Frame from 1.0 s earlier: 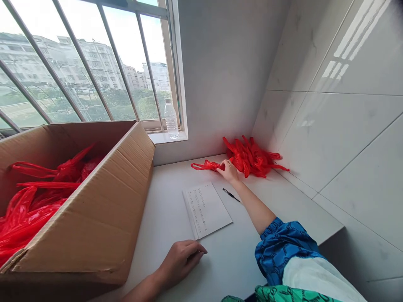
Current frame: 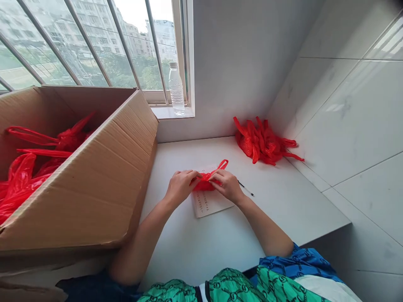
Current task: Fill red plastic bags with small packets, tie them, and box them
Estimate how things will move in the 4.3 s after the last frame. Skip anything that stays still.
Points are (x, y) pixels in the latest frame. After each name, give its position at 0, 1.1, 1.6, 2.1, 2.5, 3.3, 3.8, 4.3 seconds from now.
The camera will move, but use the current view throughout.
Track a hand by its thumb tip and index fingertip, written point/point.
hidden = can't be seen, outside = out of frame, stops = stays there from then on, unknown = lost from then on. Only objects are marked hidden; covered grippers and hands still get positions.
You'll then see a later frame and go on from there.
red plastic bag: (205, 182) (206, 183) (208, 181) (214, 191) (212, 189) (213, 191) (208, 190) (207, 192)
left hand: (197, 178)/(200, 181) (188, 167)/(190, 158) (173, 162)/(175, 161) (202, 195)/(202, 202) (208, 192)/(200, 196) (201, 202)/(208, 190) (201, 198)/(203, 189) (204, 179)/(205, 176)
right hand: (211, 181)/(209, 182) (229, 172)/(230, 169) (245, 166)/(246, 159) (217, 194)/(220, 190) (223, 190)/(221, 183) (228, 186)/(224, 188) (214, 180)/(211, 182) (216, 179)/(211, 180)

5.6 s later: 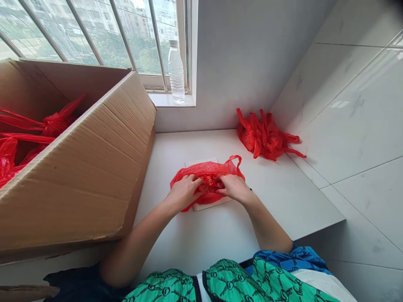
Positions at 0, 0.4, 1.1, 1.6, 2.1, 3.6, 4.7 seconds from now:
dark red packet with pale emblem: hidden (217, 175) (212, 175) (202, 169) (203, 172) (206, 173) hidden
left hand: (201, 191)/(204, 185) (205, 188)/(206, 180) (209, 179)/(209, 180) (205, 172)/(204, 176) (200, 171)/(200, 181) (205, 177)/(206, 172) (196, 183)/(196, 178)
right hand: (220, 190)/(219, 185) (216, 176)/(213, 177) (213, 172)/(214, 177) (210, 174)/(209, 176) (211, 176)/(210, 178) (216, 170)/(211, 167) (206, 184)/(205, 173)

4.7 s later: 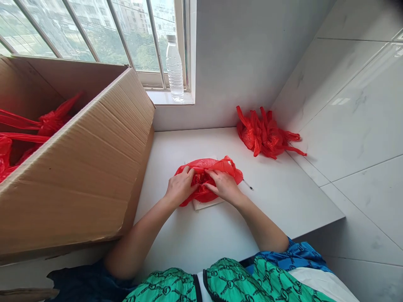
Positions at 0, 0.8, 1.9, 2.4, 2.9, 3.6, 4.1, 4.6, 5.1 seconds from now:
red plastic bag: (205, 180) (207, 187) (208, 166) (219, 185) (210, 184) (209, 191) (206, 192) (207, 195) (203, 189)
left hand: (196, 182)/(196, 177) (201, 170)/(201, 163) (157, 132)/(152, 99) (219, 153)/(216, 127) (198, 157)/(203, 146) (204, 161)/(204, 159) (207, 170)/(206, 165) (202, 163)/(208, 159) (171, 167)/(168, 162)
right hand: (206, 183)/(205, 172) (209, 177)/(209, 183) (262, 120)/(255, 119) (216, 141)/(204, 146) (213, 155)/(211, 163) (212, 166)/(217, 167) (210, 169)/(207, 169) (212, 171)/(211, 174) (244, 190)/(243, 195)

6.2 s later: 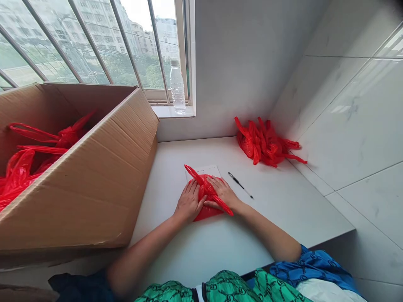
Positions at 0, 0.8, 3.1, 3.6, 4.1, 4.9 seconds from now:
red plastic bag: (207, 198) (210, 234) hidden hidden hidden hidden
red plastic bag: hidden hidden (257, 139) (247, 135) (216, 147) (198, 170)
left hand: (206, 196)/(203, 183) (221, 232)/(212, 210) unknown
right hand: (203, 205)/(205, 179) (219, 218)/(223, 222) (202, 196)/(206, 201) (239, 148)/(241, 144) (233, 139)/(228, 142) (205, 165)/(206, 160)

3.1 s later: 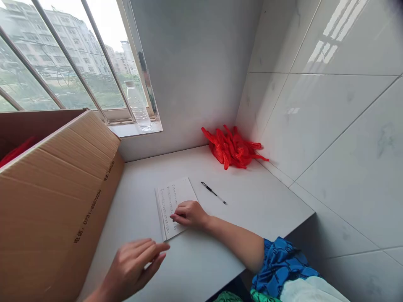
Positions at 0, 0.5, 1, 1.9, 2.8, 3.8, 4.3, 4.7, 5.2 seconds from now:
red plastic bag: (220, 148) (213, 146) (176, 164) (164, 190) (160, 192) (161, 197) (152, 204) (170, 200) (169, 212)
right hand: (172, 217)/(178, 221) (209, 159)/(211, 154) (193, 153)/(191, 157) (175, 182)/(177, 176) (188, 176)/(190, 178) (190, 184)/(189, 183) unknown

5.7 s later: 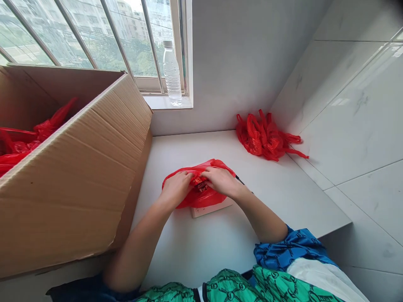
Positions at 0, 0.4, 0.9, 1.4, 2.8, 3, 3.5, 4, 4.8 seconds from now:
red plastic bag: (201, 186) (202, 186) (202, 183) (204, 190) (204, 185) (204, 182) (207, 177) (203, 178) (207, 212)
dark brown printed packet: (201, 187) (201, 187) (209, 185) (203, 168) (198, 185) (198, 185) hidden hidden hidden
left hand: (190, 184)/(193, 184) (185, 178)/(195, 172) (187, 170)/(192, 162) (199, 172)/(203, 168) (196, 182)/(187, 189) (192, 180)/(188, 189) (195, 183)/(192, 185) (174, 156)/(177, 155) (202, 181)/(199, 163)
right hand: (208, 183)/(204, 182) (213, 182)/(211, 184) (216, 182)/(217, 188) (211, 170)/(211, 173) (218, 181)/(216, 182) (221, 173)/(220, 176) (230, 165)/(231, 156) (235, 147)/(235, 149) (199, 172)/(195, 164)

